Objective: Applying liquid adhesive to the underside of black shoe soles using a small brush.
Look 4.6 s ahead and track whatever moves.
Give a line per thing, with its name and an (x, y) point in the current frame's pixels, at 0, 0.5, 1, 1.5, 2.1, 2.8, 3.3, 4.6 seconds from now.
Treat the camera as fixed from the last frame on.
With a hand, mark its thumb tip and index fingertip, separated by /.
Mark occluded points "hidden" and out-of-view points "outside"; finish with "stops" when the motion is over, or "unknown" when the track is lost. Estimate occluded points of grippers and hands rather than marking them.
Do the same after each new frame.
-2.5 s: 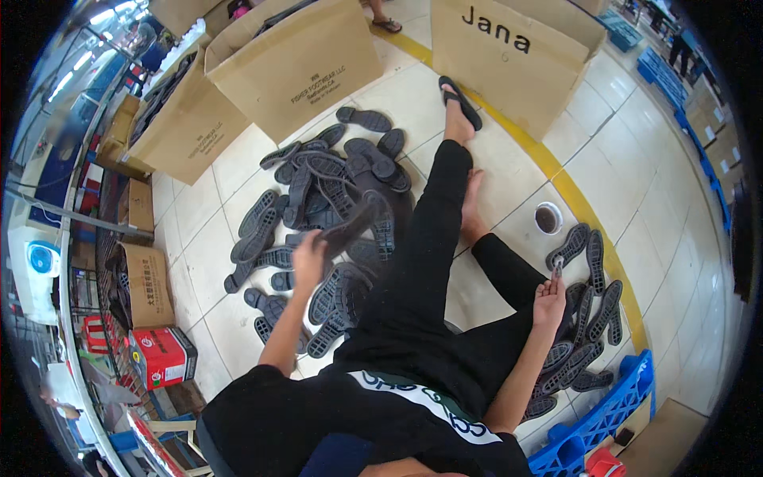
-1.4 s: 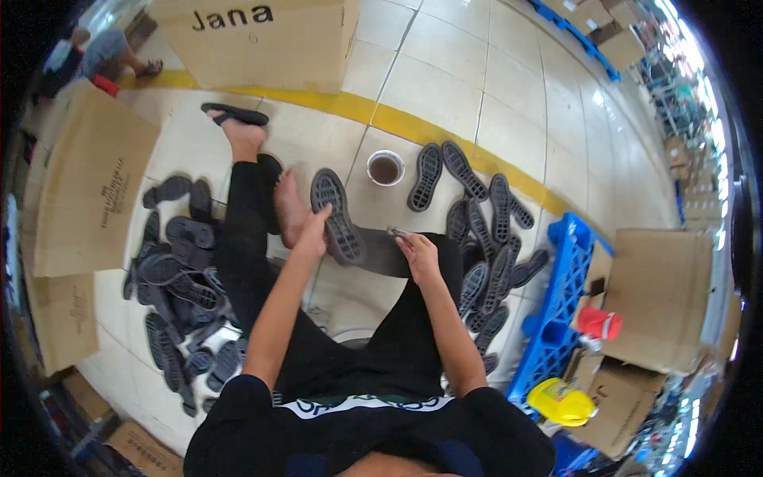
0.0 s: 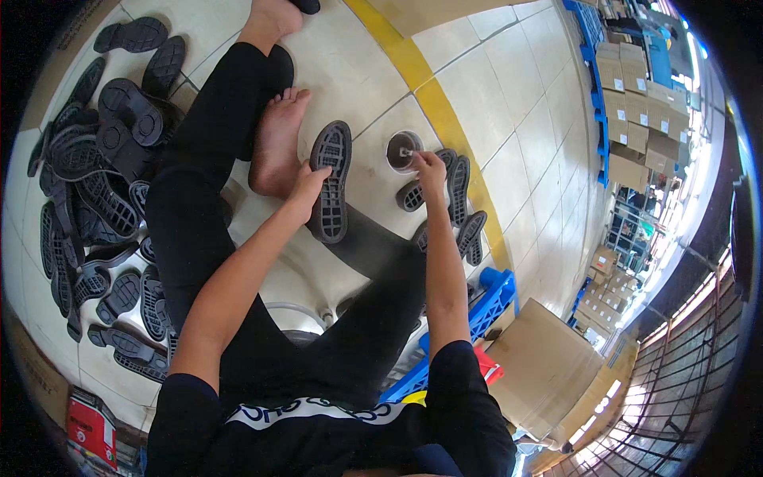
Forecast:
small metal adhesive brush: (410, 154) (433, 170) (420, 172) (418, 170) (444, 159) (449, 345) (454, 382) (477, 403)
black shoe sole: (329, 181) (328, 182) (325, 182) (324, 182) (347, 181) (387, 362) (394, 393) (389, 396)
left hand: (329, 166)/(327, 164) (328, 167)/(326, 165) (326, 167)/(324, 165) (327, 167)/(325, 165) (339, 163)/(354, 169) (366, 384)/(402, 334) (374, 424)/(404, 364) (362, 408)/(417, 373)
right hand: (414, 154)/(414, 155) (438, 169)/(435, 170) (431, 175)/(428, 176) (429, 177)/(425, 178) (447, 168)/(443, 164) (457, 356)/(443, 350) (453, 389)/(440, 384) (468, 398)/(481, 408)

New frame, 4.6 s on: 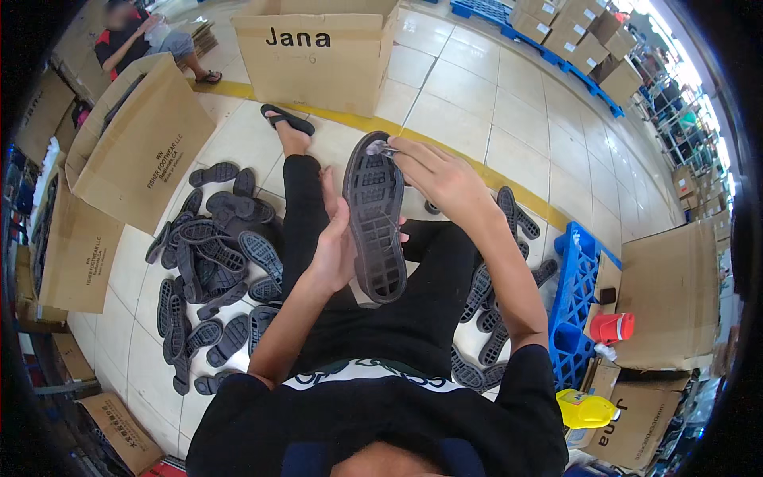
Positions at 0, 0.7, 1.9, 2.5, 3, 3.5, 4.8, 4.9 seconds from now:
small metal adhesive brush: (383, 149) (392, 151) (354, 203) (364, 228) (357, 214) (418, 201) (415, 215) (416, 216)
black shoe sole: (376, 217) (374, 214) (360, 186) (344, 184) (356, 189) (343, 206) (474, 218) (487, 225)
left hand: (336, 195)/(391, 200) (339, 191)/(386, 194) (312, 168)/(362, 164) (297, 169)/(347, 162) (313, 170)/(360, 168) (326, 184)/(370, 188) (500, 197)/(508, 218) (508, 209)/(516, 227)
right hand: (411, 175)/(401, 158) (406, 170)/(408, 159) (387, 237)/(376, 221) (394, 256)/(382, 241) (387, 246)/(375, 233) (427, 217)/(424, 214) (434, 216)/(428, 214) (430, 216)/(422, 216)

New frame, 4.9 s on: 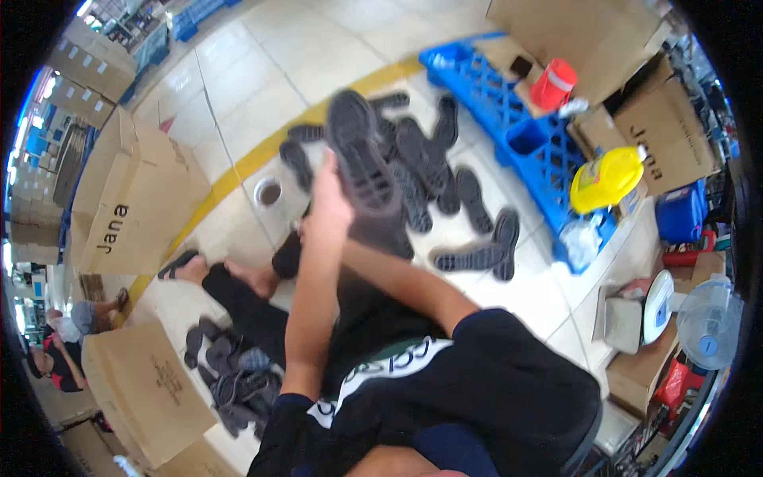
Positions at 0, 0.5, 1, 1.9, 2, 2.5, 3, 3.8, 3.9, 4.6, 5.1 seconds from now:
small metal adhesive brush: (297, 225) (307, 225) (306, 234) (302, 219) (305, 222) (315, 208) (306, 210) (289, 211) (287, 198) (286, 180) (292, 170)
black shoe sole: (361, 151) (425, 158) (457, 141) stops
black shoe sole: hidden hidden hidden (259, 400) (237, 388) (226, 331) (207, 401) (251, 261) (257, 265) (267, 260) (266, 260)
left hand: (325, 149)/(353, 147) (346, 195)/(339, 173) (282, 398)/(274, 407) (268, 409)/(267, 403) (251, 398)/(243, 392) (240, 358)/(225, 337) (218, 401)/(215, 388) (255, 258)/(253, 254) (259, 261)/(257, 258) (270, 260)/(267, 258) (267, 258)/(263, 255)
right hand: (305, 212)/(301, 219) (305, 226)/(304, 228) (307, 225)/(308, 231) (310, 220)/(306, 223) (311, 221)/(307, 225) (322, 206)/(319, 210) (315, 210)/(311, 214) (293, 206)/(297, 206) (288, 197)/(293, 196) (282, 178)/(288, 174) (291, 166)/(296, 165)

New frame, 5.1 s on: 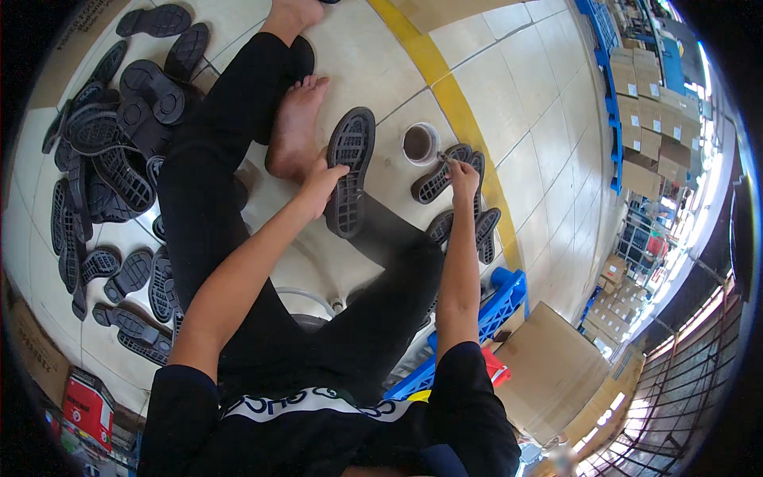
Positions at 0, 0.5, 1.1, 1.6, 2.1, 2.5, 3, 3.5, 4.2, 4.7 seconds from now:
small metal adhesive brush: (445, 157) (446, 159) (450, 170) (436, 333) (441, 340) (376, 371) (357, 388) (451, 384) (440, 335) (382, 376)
black shoe sole: (348, 172) (350, 172) (355, 193) (379, 341) (389, 373) (368, 345) (357, 353) (381, 384) (379, 375) (367, 358)
left hand: (347, 167)/(345, 148) (349, 168)/(348, 149) (327, 151)/(371, 171) (356, 327)/(411, 312) (373, 383)/(417, 341) (344, 333)/(398, 314) (304, 348)/(405, 322) (352, 380)/(421, 358) (361, 369)/(420, 345) (316, 360)/(408, 327)
right hand: (451, 161)/(449, 162) (454, 161)/(452, 164) (461, 185)/(452, 181) (448, 341)/(427, 345) (453, 347)/(430, 347) (403, 372)/(401, 365) (375, 390)/(381, 390) (454, 384)/(471, 389) (431, 343)/(449, 344) (389, 381)/(397, 384)

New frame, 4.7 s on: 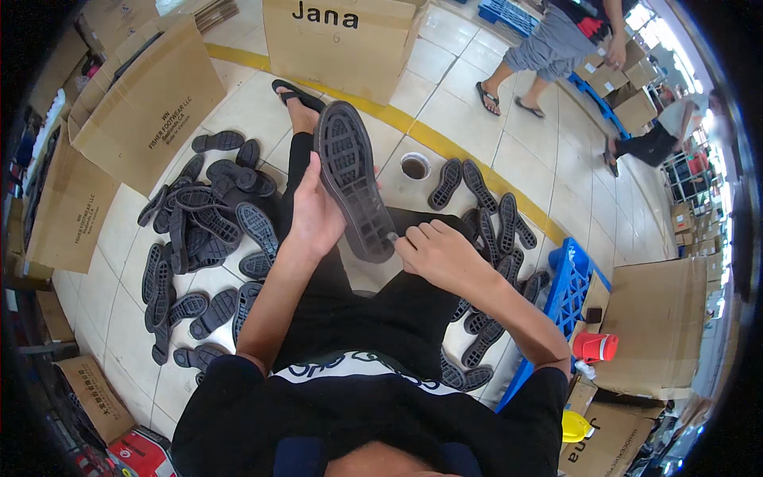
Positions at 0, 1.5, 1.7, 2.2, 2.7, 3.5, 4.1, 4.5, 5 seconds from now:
small metal adhesive brush: (395, 238) (364, 207) (374, 250) (363, 236) (403, 208) (397, 219) stops
black shoe sole: (354, 181) (351, 191) (342, 189) (325, 187) (323, 230) (349, 235) stops
left hand: (316, 153)/(362, 150) (311, 156)/(362, 157) (307, 155)/(354, 156) (285, 159)/(329, 158) (303, 204)/(333, 207) (324, 210)/(355, 217) stops
right hand: (408, 252)/(411, 245) (392, 239)/(382, 224) (397, 265)/(386, 253) (384, 251)/(381, 240) (412, 213)/(409, 214) (403, 220)/(402, 222) stops

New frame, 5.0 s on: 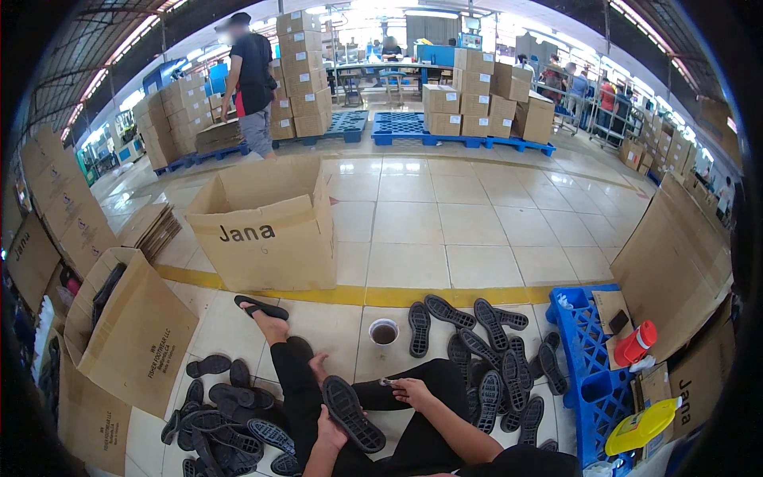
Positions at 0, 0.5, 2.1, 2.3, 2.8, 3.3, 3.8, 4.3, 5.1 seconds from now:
small metal adhesive brush: (389, 383) (387, 384) (383, 373) (387, 372) (405, 367) (435, 353) (409, 357) (417, 356) (404, 354)
black shoe sole: (350, 415) (349, 415) (510, 397) (525, 422) hidden hidden hidden hidden hidden
black shoe sole: hidden hidden hidden hidden hidden outside outside outside (365, 386)
right hand: (396, 380)/(394, 383) (394, 381)/(394, 384) (389, 373)/(387, 376) (393, 371)/(391, 372) (413, 367)/(407, 371) (444, 357)/(437, 357) (418, 358)/(410, 359) (426, 361)/(421, 361) (413, 352)/(412, 355)

